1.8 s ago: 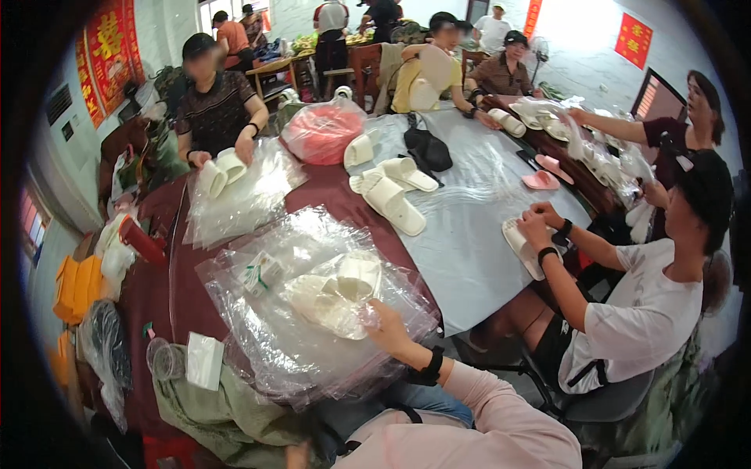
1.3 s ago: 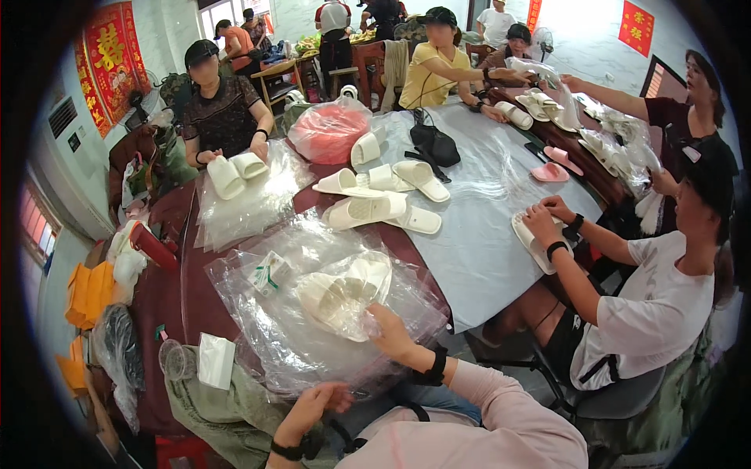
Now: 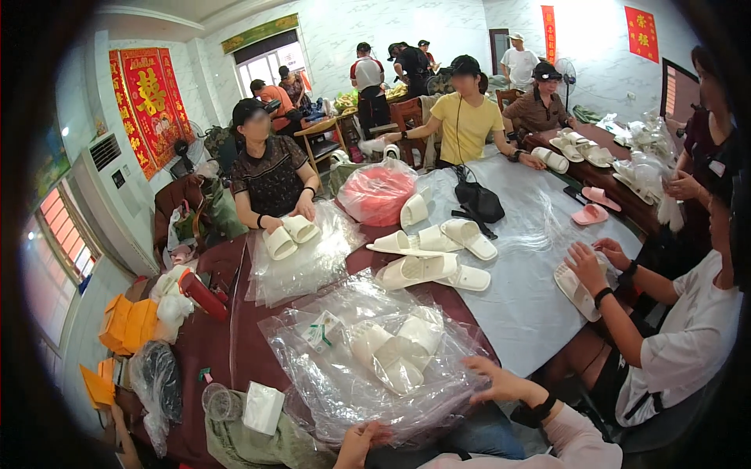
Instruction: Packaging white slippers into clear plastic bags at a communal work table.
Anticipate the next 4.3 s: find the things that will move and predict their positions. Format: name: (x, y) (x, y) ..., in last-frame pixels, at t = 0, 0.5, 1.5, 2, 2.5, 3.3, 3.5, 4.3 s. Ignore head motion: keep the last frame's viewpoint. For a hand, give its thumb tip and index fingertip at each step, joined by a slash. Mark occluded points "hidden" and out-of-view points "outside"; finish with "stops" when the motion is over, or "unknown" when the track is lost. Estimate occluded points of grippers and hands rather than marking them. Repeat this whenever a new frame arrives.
pair of white slippers in a clear bag: (397, 348) (400, 349) (375, 353) outside hidden hidden hidden hidden
pair of white slippers: (578, 290) (578, 290) (578, 290) (578, 290) (578, 290) (517, 326) (519, 328) (468, 403)
green woven sack: (258, 446) (258, 446) (290, 468) (272, 453) (272, 461) (265, 451) stops
left hand: (372, 422)/(383, 425) (363, 421)/(371, 422) outside outside outside (381, 446)/(376, 444) (403, 424)/(403, 412) (403, 403)/(403, 376)
right hand: (471, 400)/(461, 368) (463, 379)/(467, 366) (431, 403)/(423, 388) outside outside (504, 345)/(512, 337) (519, 336)/(530, 325) (489, 404)/(479, 397)

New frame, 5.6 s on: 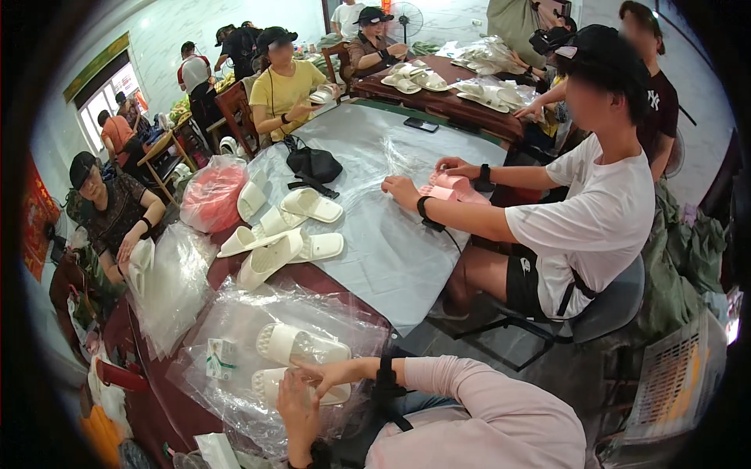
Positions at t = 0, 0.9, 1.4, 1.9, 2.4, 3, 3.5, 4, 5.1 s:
pair of white slippers: (302, 365) (275, 369) (285, 341) (275, 356) (260, 363) (246, 351) (268, 357) (271, 353) (265, 359)
clear plastic bag: (287, 358) (300, 359) (305, 356) (298, 357) (290, 363) (279, 354) stops
left hand: (304, 394)/(297, 375) (244, 369)/(239, 363) (255, 372)/(243, 363) (253, 374)/(238, 362) (237, 376)/(224, 367) (294, 388)/(283, 384) (303, 394)/(303, 382) (306, 391)/(297, 377) (309, 401)/(307, 394)
right hand: (312, 394)/(288, 371) (307, 345)/(297, 347) (345, 305)/(333, 310) (324, 314)/(314, 319) (317, 331)/(308, 337) (301, 331)/(287, 332) (321, 386)/(296, 368) (324, 395)/(298, 390) (337, 370)/(315, 359)

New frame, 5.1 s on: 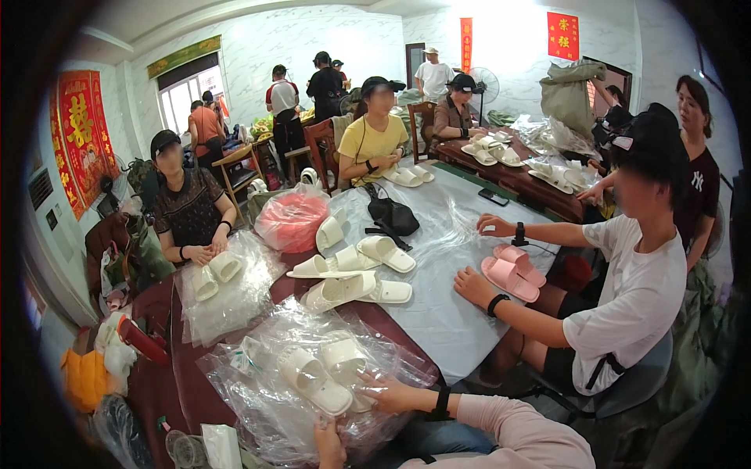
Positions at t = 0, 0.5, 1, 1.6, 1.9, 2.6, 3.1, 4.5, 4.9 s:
left hand: (338, 425)/(337, 419) (332, 422)/(334, 419) (328, 427)/(328, 419) (323, 430)/(326, 421) (315, 440)/(305, 431) (334, 449)/(328, 439) (351, 458)/(345, 446) (322, 429)/(325, 434) (317, 423)/(326, 432)
right hand: (374, 404)/(356, 389) (360, 395)/(351, 378) (347, 420)/(331, 403) (362, 418)/(347, 398) (393, 429)/(371, 410) (411, 413)/(402, 410) (400, 392)/(392, 388) (383, 378)/(384, 375) (380, 377)/(384, 373)

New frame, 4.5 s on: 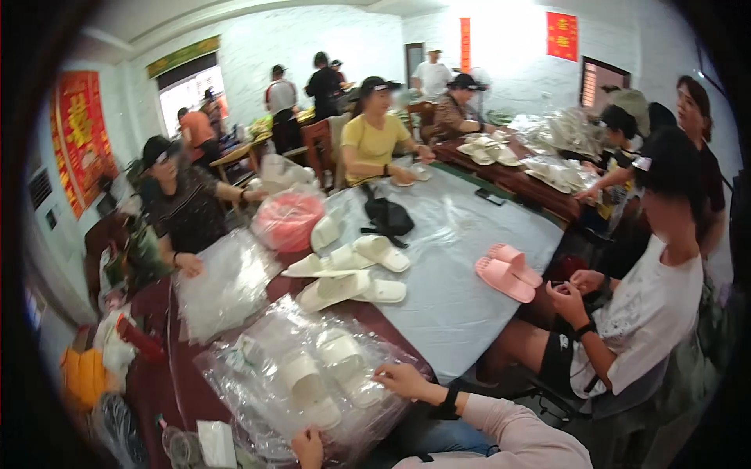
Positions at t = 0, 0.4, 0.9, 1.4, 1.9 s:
left hand: (314, 428)/(318, 434) (309, 422)/(318, 431) (305, 416)/(316, 425) (301, 438)/(312, 439) outside
right hand: (375, 378)/(376, 375) (372, 376)/(375, 373) (358, 421)/(333, 402) (357, 396)/(344, 387) (356, 367)/(346, 361)

